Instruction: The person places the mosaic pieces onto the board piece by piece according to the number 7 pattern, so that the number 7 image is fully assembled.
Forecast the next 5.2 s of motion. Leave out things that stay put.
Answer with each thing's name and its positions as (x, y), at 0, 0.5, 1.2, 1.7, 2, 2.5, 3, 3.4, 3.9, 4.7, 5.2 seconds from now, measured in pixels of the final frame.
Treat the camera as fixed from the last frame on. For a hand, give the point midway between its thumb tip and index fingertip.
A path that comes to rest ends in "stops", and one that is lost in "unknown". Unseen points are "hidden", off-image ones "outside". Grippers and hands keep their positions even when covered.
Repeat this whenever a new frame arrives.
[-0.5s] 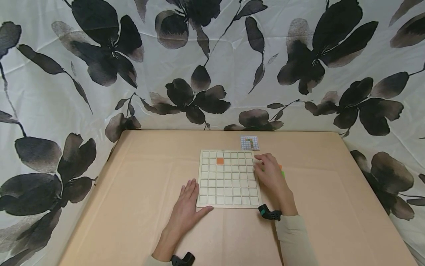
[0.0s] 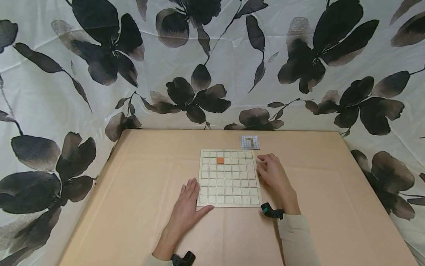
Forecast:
green square mosaic tile: (263, 172) (263, 172) (263, 172) (264, 172) (265, 171) (265, 169) (264, 168) (263, 170) (261, 168) (255, 164) (251, 163)
right hand: (258, 162) (259, 165) (260, 171) (261, 173) (262, 173) (262, 170) (262, 170) (261, 173) (260, 170) (256, 165) (252, 163)

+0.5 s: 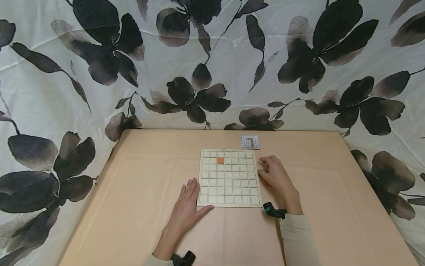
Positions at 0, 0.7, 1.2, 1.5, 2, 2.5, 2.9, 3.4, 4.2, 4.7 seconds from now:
green square mosaic tile: (263, 172) (263, 172) (265, 172) (265, 171) (265, 168) (265, 167) (263, 170) (261, 168) (255, 164) (252, 163)

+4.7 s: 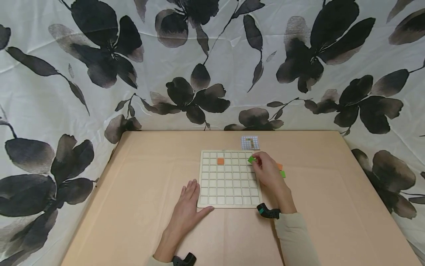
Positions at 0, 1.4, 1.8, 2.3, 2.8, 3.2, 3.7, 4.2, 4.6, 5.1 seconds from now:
green square mosaic tile: (252, 160) (235, 160) (234, 156) (232, 156) stops
right hand: (252, 160) (235, 160) (234, 156) (232, 156) (230, 157) stops

